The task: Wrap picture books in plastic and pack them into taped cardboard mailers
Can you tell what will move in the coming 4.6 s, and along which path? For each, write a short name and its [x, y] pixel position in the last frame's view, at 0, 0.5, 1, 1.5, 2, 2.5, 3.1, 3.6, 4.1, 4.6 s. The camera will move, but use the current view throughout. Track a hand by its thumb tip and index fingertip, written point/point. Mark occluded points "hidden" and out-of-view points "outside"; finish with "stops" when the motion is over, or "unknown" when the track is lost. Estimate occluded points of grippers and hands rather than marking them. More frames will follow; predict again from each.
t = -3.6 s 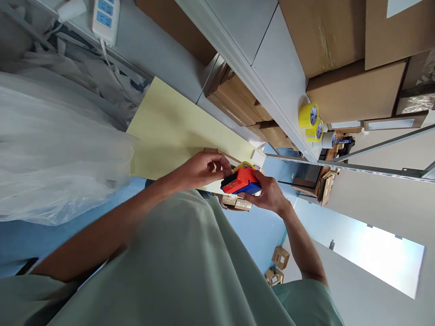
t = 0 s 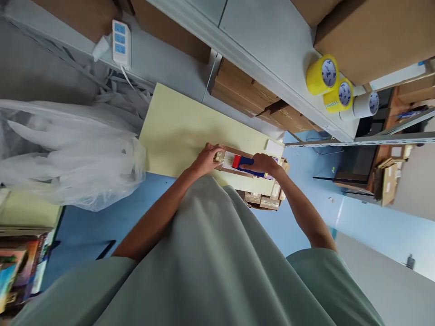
orange and blue tape dispenser: [245, 164] [244, 166] [280, 174] [265, 173] [261, 171] [268, 164] [247, 163] [238, 187] [240, 183] [244, 177]
small cardboard mailer box: [232, 160] [245, 161] [245, 163] [242, 163] [241, 163] [247, 165] [224, 150] [221, 155] stops
left hand: [218, 164]/[225, 153] [224, 154]/[220, 153] [223, 155]/[217, 152] [223, 154]/[212, 149] [221, 155]/[214, 153] [221, 155]/[218, 157] [199, 148]/[195, 147] [198, 159]/[194, 156] [193, 163]/[193, 157] [194, 161]/[193, 159]
right hand: [240, 168]/[253, 168] [240, 167]/[244, 163] [275, 178]/[285, 184] [264, 175]/[267, 174] [260, 175]/[261, 175] [263, 163]/[260, 170] [246, 162]/[243, 165] [228, 191]/[238, 190] [235, 188]/[241, 183] [238, 183]/[244, 175]

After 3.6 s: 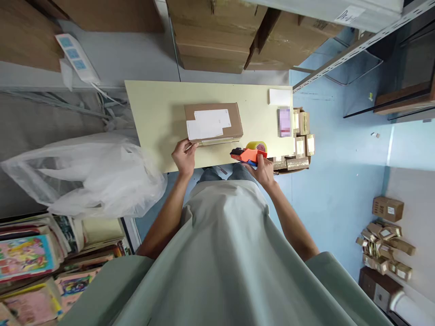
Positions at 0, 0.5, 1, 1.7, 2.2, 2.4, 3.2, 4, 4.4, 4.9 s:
orange and blue tape dispenser: [251, 155] [253, 151] [254, 142] [252, 137] [252, 135] [251, 136] [249, 136] [257, 118] [251, 121] [234, 134]
small cardboard mailer box: [213, 124] [212, 126] [212, 125] [212, 123] [212, 123] [211, 122] [211, 121] [219, 122] [220, 116] [216, 114]
left hand: [198, 142]/[193, 140] [197, 147]/[193, 142] [197, 146]/[195, 144] [196, 145]/[194, 143] [197, 143]/[194, 142] [196, 147]/[191, 140] [236, 116]/[225, 101] [241, 130]/[238, 126] [236, 126]/[237, 123] [233, 111]/[227, 101]
right hand: [242, 162]/[252, 157] [249, 157]/[254, 150] [250, 151]/[254, 141] [250, 146]/[254, 134] [249, 144]/[253, 133] [248, 144]/[252, 136] [251, 142]/[247, 140] [258, 124]/[254, 120] [254, 127]/[249, 122] [237, 140]/[229, 139]

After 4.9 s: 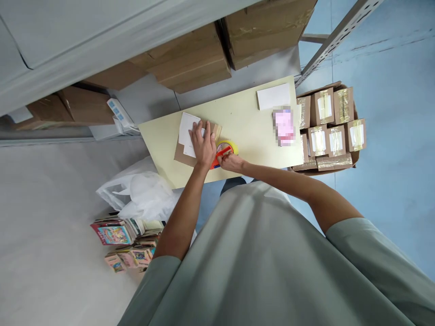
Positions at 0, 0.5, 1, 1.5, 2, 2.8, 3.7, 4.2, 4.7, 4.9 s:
orange and blue tape dispenser: [224, 152] [243, 119] [230, 115] [229, 138] [239, 138] [246, 137] [156, 71] outside outside outside
small cardboard mailer box: [195, 141] [195, 142] [194, 142] [186, 144] [192, 141] [201, 150] [200, 156] [200, 156] [200, 156] [205, 154]
left hand: [212, 134]/[208, 122] [215, 140]/[212, 128] [209, 137]/[208, 126] [208, 135]/[208, 129] [222, 152]/[221, 148] [229, 158]/[232, 155] [169, 123]/[151, 96] [41, 98]/outside [176, 129]/[174, 118] [194, 126]/[191, 119]
right hand: [226, 159]/[221, 157] [245, 128]/[241, 123] [233, 121]/[230, 115] [234, 144]/[229, 140] [243, 143]/[239, 140] [245, 147]/[246, 141] [140, 93]/[181, 69] outside [207, 132]/[221, 120] [236, 156]/[242, 155]

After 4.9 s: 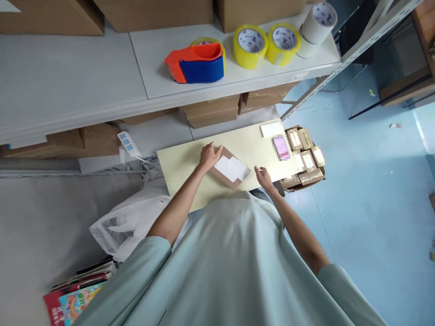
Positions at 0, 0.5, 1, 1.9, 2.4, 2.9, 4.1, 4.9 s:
small cardboard mailer box: [230, 168] [228, 166] [223, 167] [221, 167] [233, 158] stops
left hand: [222, 146]/[215, 143] [211, 150]/[208, 150] [205, 171]/[207, 175] [205, 165]/[205, 165] [219, 173]/[218, 170] [207, 174]/[210, 168] [259, 138]/[259, 134] [268, 128]/[268, 129]
right hand: [255, 166]/[256, 168] [254, 166]/[247, 169] [247, 158]/[244, 161] [240, 165]/[241, 169] [255, 165]/[252, 161] [264, 161]/[258, 158] [274, 128]/[272, 129] [270, 134]/[271, 121]

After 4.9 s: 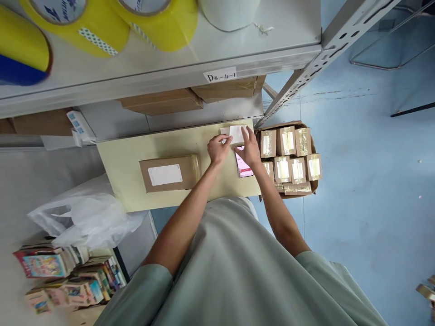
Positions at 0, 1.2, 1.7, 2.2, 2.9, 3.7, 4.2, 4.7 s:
white shipping label: [237, 134] [258, 130] [271, 148] [250, 166] [168, 202] [27, 271] [25, 251] [65, 236]
left hand: [230, 137]/[230, 138] [243, 146]/[248, 130] [241, 146]/[246, 130] [238, 174]/[239, 175] [154, 229]/[155, 229] [21, 275]/[30, 278] [32, 268]/[35, 271] [58, 237]/[57, 240]
right hand: [233, 144]/[239, 126] [263, 132]/[260, 138] [277, 151]/[273, 155] [261, 174]/[257, 174] [179, 208]/[190, 202] [46, 257]/[77, 237] [31, 266]/[38, 265] [60, 249]/[66, 250]

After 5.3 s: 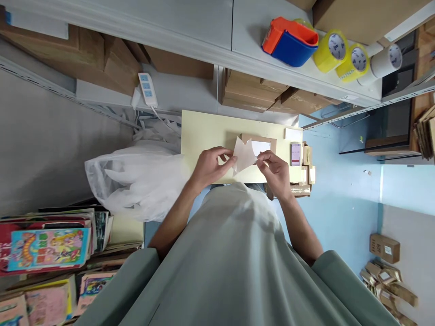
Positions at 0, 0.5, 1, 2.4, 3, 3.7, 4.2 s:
white shipping label: [247, 155] [255, 149] [253, 149] [272, 155] [272, 157] [262, 150] [255, 148]
label backing paper: [239, 154] [195, 134] hidden hidden hidden hidden hidden
left hand: [234, 157]/[234, 158] [185, 135]/[184, 137] unknown
right hand: [257, 159]/[257, 164] [273, 157]/[271, 161] [265, 154]/[265, 157] [283, 155]/[279, 158] [285, 160]/[282, 163] [272, 150]/[273, 155] [266, 149]/[265, 153]

